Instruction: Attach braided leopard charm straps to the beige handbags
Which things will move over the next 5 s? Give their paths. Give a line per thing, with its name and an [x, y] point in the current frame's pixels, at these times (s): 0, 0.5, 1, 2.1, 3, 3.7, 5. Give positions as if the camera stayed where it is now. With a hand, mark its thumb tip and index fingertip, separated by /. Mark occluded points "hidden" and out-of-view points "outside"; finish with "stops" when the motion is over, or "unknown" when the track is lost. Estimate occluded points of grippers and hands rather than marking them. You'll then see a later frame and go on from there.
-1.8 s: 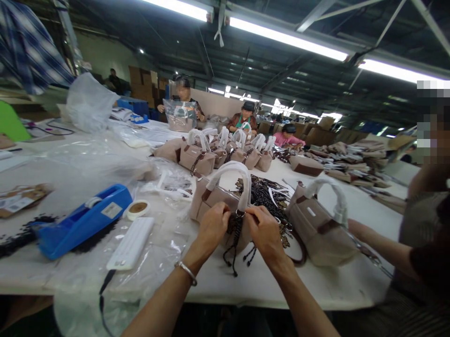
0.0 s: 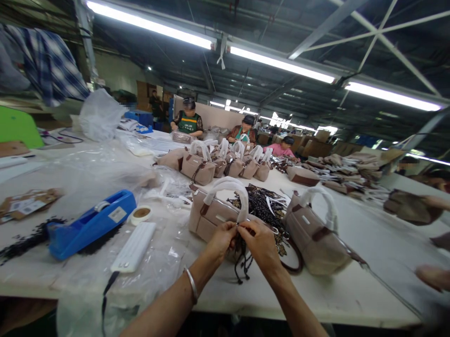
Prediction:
braided leopard charm strap: [240, 249] [239, 248] [234, 242] [247, 251] [236, 241] stops
left hand: [243, 225]/[239, 233] [238, 223]/[240, 227] [236, 216]/[238, 219] [249, 232]/[250, 237] [241, 223]/[239, 227] stops
right hand: [242, 226]/[238, 228] [244, 220]/[241, 223] [246, 219]/[239, 218] [256, 220]/[257, 225] [245, 227]/[244, 225] [242, 225]/[245, 226] [241, 225]/[244, 229]

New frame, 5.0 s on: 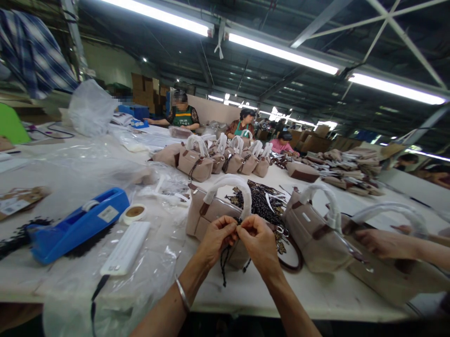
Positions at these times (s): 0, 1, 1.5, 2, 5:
beige handbag with wrapped handles: [213, 218] [213, 218] [214, 218] [214, 218] [276, 172]
left hand: [238, 223]/[236, 227] [238, 221]/[234, 227] [236, 221]/[232, 228] [237, 222]/[235, 230] [226, 217]/[226, 220]
right hand: [239, 226]/[242, 230] [240, 226]/[242, 229] [238, 225]/[244, 230] [238, 226]/[245, 231] [297, 165]/[298, 162]

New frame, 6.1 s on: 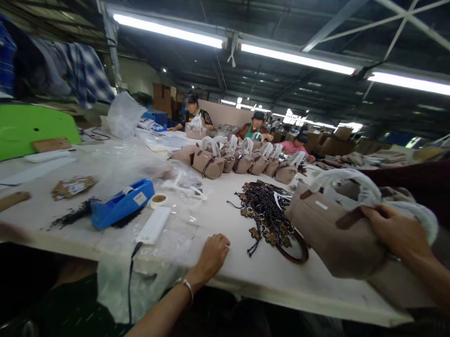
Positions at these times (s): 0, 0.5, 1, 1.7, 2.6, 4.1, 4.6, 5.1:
beige handbag with wrapped handles: [335, 234] [243, 218] [239, 213] stops
braided leopard charm strap: hidden hidden [264, 231] [289, 234] [267, 263] [248, 265] [250, 268] [255, 267]
left hand: [227, 250]/[231, 248] [230, 225]/[223, 209] [219, 232]/[214, 224] [221, 238]/[222, 232] [256, 258]/[258, 265] [242, 251]/[243, 251] [242, 254]/[247, 252] [243, 252]/[247, 255]
right hand: [360, 207]/[364, 212] [257, 207]/[255, 211] [265, 225]/[265, 230] [289, 208]/[286, 213] [292, 269]/[279, 267] [254, 253]/[252, 262] [257, 253]/[253, 263] [261, 248]/[257, 257]

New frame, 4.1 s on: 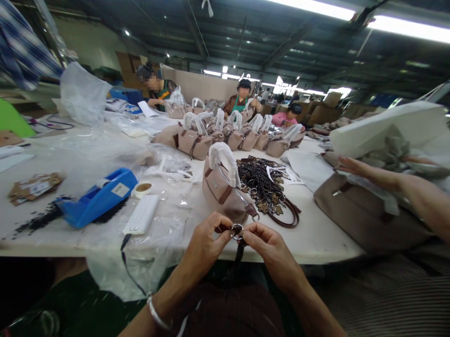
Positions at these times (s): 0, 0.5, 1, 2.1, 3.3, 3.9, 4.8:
braided leopard charm strap: [238, 243] [241, 246] [245, 245] [238, 253] [232, 248] [229, 249] [234, 240]
left hand: [232, 230]/[233, 231] [232, 233]/[237, 231] [232, 232]/[237, 234] [224, 228]/[234, 227] [232, 230]/[226, 244] [232, 217]/[227, 231] [225, 215]/[228, 213]
right hand: [243, 232]/[242, 240] [247, 231]/[244, 241] [251, 226]/[247, 234] [240, 236]/[240, 245] [240, 231]/[239, 221] [236, 224]/[229, 235] [229, 225]/[231, 227]

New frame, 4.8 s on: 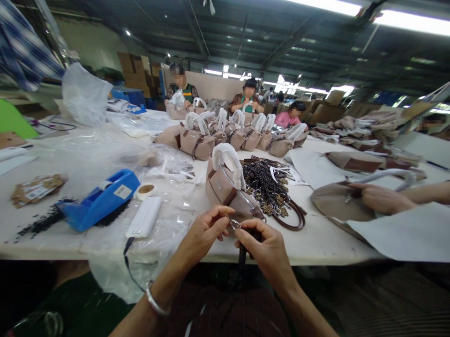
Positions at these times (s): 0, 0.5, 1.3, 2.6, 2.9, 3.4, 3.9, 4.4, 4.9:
braided leopard charm strap: [241, 245] [243, 240] [249, 224] [265, 214] [262, 214] [256, 212] [263, 216] [247, 210] [241, 206]
left hand: [231, 219]/[234, 216] [236, 219]/[234, 223] [243, 182]/[244, 178] [259, 187]/[255, 190] [256, 189]/[252, 192] [255, 191]/[253, 194] [255, 193]/[254, 196] [249, 191]/[248, 194] [250, 188]/[248, 190]
right hand: [236, 230]/[238, 231] [239, 220]/[236, 228] [250, 200]/[248, 209] [267, 190]/[264, 190] [267, 189]/[262, 189] [258, 190]/[253, 189] [258, 196]/[256, 195] [250, 189]/[253, 194] [252, 194]/[256, 200]

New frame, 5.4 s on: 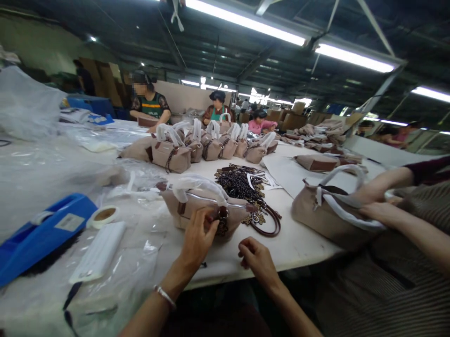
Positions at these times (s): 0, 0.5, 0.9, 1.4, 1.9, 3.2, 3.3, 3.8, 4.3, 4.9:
braided leopard charm strap: [220, 224] [209, 225] stops
left hand: [217, 220]/[216, 211] [198, 230]/[193, 210] [182, 225]/[180, 209] [174, 217]/[174, 208] [157, 212]/[158, 209] [162, 248]/[163, 245] [162, 247]/[162, 247] [166, 211]/[170, 217] [206, 269]/[208, 276] [221, 261]/[221, 264]
right hand: [242, 246]/[242, 251] [229, 230]/[232, 217] [233, 232]/[238, 222] [234, 236]/[231, 231] [233, 239]/[229, 236] [156, 229]/[161, 233] [161, 227]/[165, 230] [167, 248]/[174, 252] [226, 270]/[221, 268] [230, 260]/[227, 256]

